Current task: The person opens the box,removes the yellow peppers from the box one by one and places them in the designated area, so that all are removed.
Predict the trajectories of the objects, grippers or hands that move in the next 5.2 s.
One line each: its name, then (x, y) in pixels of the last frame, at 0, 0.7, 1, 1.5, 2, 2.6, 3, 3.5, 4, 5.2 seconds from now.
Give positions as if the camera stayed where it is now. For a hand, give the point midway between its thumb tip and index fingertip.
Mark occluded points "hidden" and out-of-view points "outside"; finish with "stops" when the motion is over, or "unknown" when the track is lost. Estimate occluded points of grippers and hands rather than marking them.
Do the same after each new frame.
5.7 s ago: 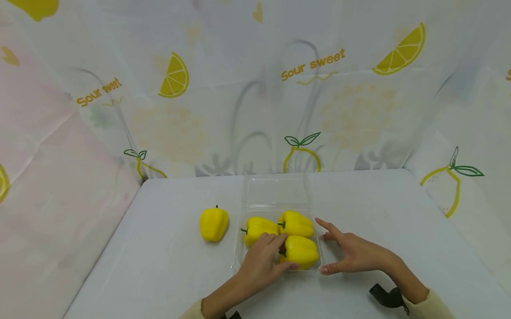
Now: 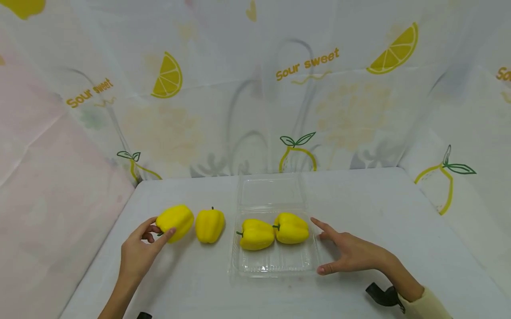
left hand: (160, 224) (166, 230) (166, 230) (160, 230) (162, 225) (168, 222) (169, 220) (170, 216) (171, 217) (212, 230)

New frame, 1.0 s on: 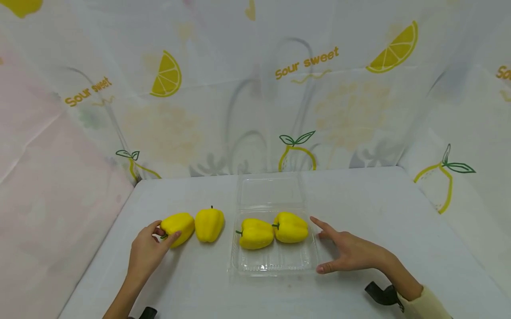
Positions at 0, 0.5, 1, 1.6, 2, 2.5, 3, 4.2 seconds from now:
left hand: (165, 230) (159, 229) (161, 224) (167, 221) (169, 219) (169, 215) (170, 217) (212, 229)

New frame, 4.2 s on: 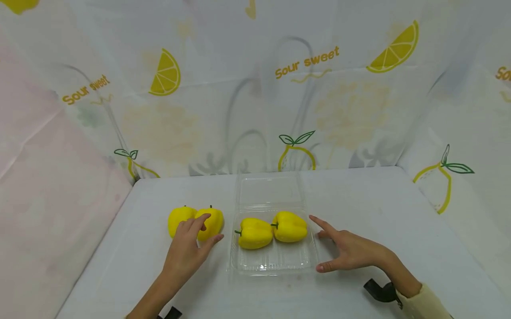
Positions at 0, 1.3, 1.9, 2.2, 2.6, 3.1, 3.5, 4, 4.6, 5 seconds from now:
yellow bell pepper: (255, 233) (255, 233) (256, 233) (256, 233) (256, 233) (256, 234) (254, 235) (252, 234) (242, 234) (234, 235)
left hand: (211, 229) (244, 232) (248, 232) (248, 232) (248, 232) (248, 233) (246, 233) (243, 233) (231, 235) (223, 236)

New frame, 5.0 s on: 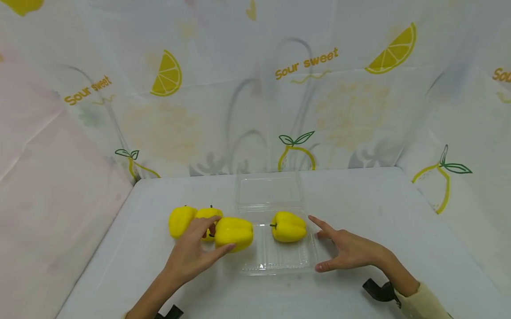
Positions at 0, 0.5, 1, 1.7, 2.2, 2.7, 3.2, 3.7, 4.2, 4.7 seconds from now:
yellow bell pepper: (234, 234) (224, 236) (214, 240) (206, 249) (202, 256) (201, 260) (201, 261) (204, 260) (202, 261) (199, 263)
left hand: (223, 235) (212, 237) (201, 241) (195, 249) (192, 255) (192, 258) (190, 260) (193, 256) (192, 255) (189, 257)

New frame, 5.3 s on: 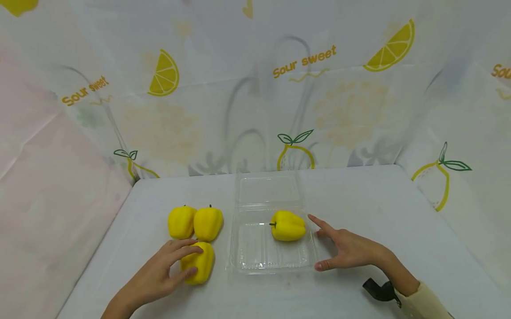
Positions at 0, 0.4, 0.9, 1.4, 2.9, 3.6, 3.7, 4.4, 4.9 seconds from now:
left hand: (194, 264) (194, 270) (195, 265) (197, 263) (247, 241) (264, 235) (266, 234) (277, 230) (280, 228)

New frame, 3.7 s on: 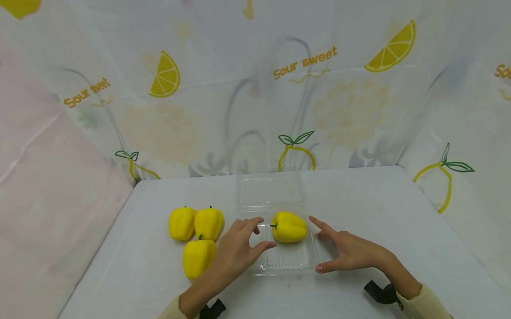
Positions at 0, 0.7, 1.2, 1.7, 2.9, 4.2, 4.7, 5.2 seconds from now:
yellow bell pepper: (288, 227) (288, 227) (289, 226) (290, 226) (290, 226) (287, 233) (284, 236) (275, 237)
left hand: (266, 235) (277, 232) (281, 230) (283, 228) (282, 227) (278, 234) (274, 237) (264, 239)

